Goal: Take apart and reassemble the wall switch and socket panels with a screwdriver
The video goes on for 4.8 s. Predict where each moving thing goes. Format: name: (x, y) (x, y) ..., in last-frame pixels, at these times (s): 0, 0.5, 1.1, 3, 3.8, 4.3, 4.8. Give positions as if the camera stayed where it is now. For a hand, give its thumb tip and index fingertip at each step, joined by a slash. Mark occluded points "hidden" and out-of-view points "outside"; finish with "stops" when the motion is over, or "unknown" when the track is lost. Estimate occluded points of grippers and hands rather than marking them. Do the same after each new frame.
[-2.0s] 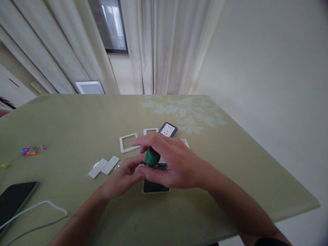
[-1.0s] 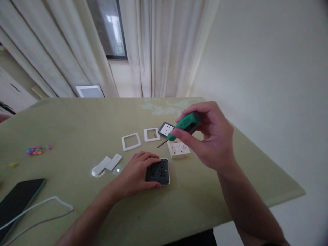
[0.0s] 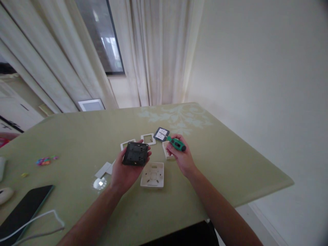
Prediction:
green-handled screwdriver: (175, 143) (162, 155) (157, 159) (167, 158) (178, 147) (177, 147) (173, 150)
dark grey switch module: (136, 154) (133, 155) (142, 160) (147, 165) (176, 150) (176, 153) (165, 161)
left hand: (130, 147)/(142, 141) (128, 151)/(135, 143) (139, 152)/(148, 146) (143, 155)/(146, 153) (131, 129)/(133, 135) (116, 164)/(111, 156) unknown
right hand: (167, 145)/(172, 140) (155, 158)/(154, 154) (148, 170)/(150, 157) (155, 173)/(162, 157) (166, 154)/(174, 144) (165, 155)/(173, 145) (160, 158)/(168, 148)

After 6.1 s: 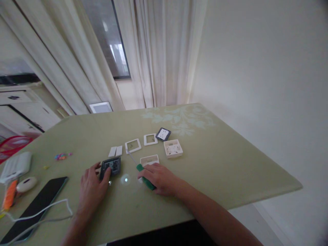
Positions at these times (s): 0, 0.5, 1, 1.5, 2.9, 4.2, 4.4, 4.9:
green-handled screwdriver: (143, 175) (158, 156) (172, 144) (177, 140) (187, 139) (168, 153) (167, 153) (166, 156)
white mounting box: (150, 163) (149, 166) (131, 159) (129, 155) stops
white mounting box: (173, 148) (173, 148) (167, 146) (169, 149) (158, 173) stops
white socket panel with dark rim: (163, 135) (163, 135) (163, 135) (163, 135) (167, 134) (157, 167) stops
left hand: (108, 167)/(101, 164) (140, 179)/(145, 169) (124, 168)/(126, 166) (126, 163)/(127, 159) (168, 139)/(166, 127) (152, 186)/(155, 160) stops
right hand: (149, 187)/(138, 178) (155, 162)/(151, 155) (164, 147)/(167, 141) (170, 141)/(174, 137) (181, 136)/(184, 135) (161, 159)/(164, 156) (161, 160)/(163, 157) (161, 162)/(162, 159)

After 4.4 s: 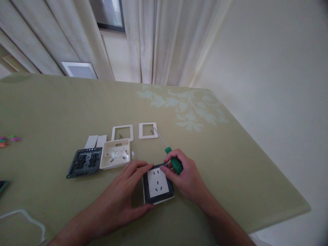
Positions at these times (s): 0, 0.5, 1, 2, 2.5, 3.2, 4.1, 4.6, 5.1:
green-handled screwdriver: (173, 159) (171, 161) (169, 162) (193, 142) (193, 146) (187, 148) (192, 150) stops
white socket panel with dark rim: (158, 182) (158, 184) (156, 186) (157, 186) (157, 186) (157, 186) (157, 187) (157, 189) (157, 191)
small metal screw: (152, 133) (152, 133) (152, 133) (151, 131) (150, 164) (146, 186) (147, 189) (145, 186) (145, 186)
left hand: (146, 200)/(155, 168) (145, 200)/(155, 169) (143, 201)/(154, 171) (150, 132)/(149, 135) (147, 166)/(151, 160) (141, 183)/(148, 185) (143, 190)/(147, 194) (147, 204)/(150, 173) (145, 204)/(148, 174)
right hand: (164, 167)/(167, 163) (163, 169)/(165, 165) (160, 171)/(163, 168) (185, 144)/(186, 145) (184, 151)/(186, 142) (179, 155)/(183, 137) (183, 155)/(187, 137) (185, 154)/(188, 137) (185, 153)/(188, 136)

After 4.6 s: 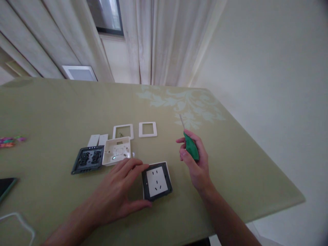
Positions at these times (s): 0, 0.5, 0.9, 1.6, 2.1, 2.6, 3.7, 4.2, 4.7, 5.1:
green-handled screwdriver: (190, 144) (190, 144) (190, 144) (189, 146) (196, 148) (152, 149) (153, 202) (145, 171) (144, 171) (146, 173)
white mounting box: (157, 183) (157, 183) (157, 183) (157, 185) (149, 189) stops
white socket panel with dark rim: (156, 181) (156, 183) (155, 181) (156, 182) (154, 184) (145, 178) stops
right hand: (182, 149)/(185, 133) (182, 148)/(185, 132) (182, 147)/(185, 132) (178, 151)/(183, 134) (172, 148)/(182, 150) (135, 156)/(144, 152) (129, 210)/(140, 194) (130, 188)/(135, 169) (132, 184)/(128, 159) (131, 191)/(132, 159)

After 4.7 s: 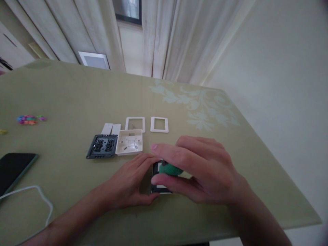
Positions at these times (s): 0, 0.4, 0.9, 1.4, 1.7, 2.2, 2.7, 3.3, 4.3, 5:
green-handled screwdriver: (170, 169) (173, 172) (175, 161) (177, 163) (174, 164) (190, 166) (206, 166) (206, 167) (198, 167) (201, 167)
white socket panel with dark rim: (160, 176) (160, 176) (160, 176) (160, 176) (160, 176) (170, 179) (173, 184) (170, 184) (169, 180) (168, 177)
left hand: (157, 190)/(163, 165) (154, 189)/(161, 170) (153, 191)/(160, 170) (153, 190)/(161, 171) (154, 193)/(163, 167) (160, 194)/(166, 166) (164, 198)/(167, 165) (162, 199)/(167, 163) (161, 195)/(166, 164) (160, 193)/(164, 161)
right hand: (157, 180)/(153, 154) (157, 188)/(157, 155) (170, 169)/(155, 147) (165, 165)/(162, 150) (162, 165)/(167, 159) (178, 162)/(180, 160) (191, 164)/(193, 160) (193, 160)/(193, 158) (185, 164)/(188, 161) (188, 162)/(189, 161)

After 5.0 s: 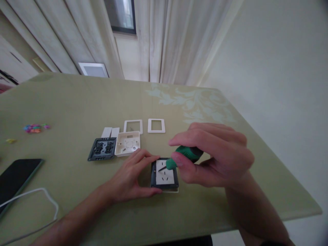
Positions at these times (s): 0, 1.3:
green-handled screwdriver: (184, 155) (172, 160)
right hand: (173, 152)/(175, 151) (157, 163)/(162, 157)

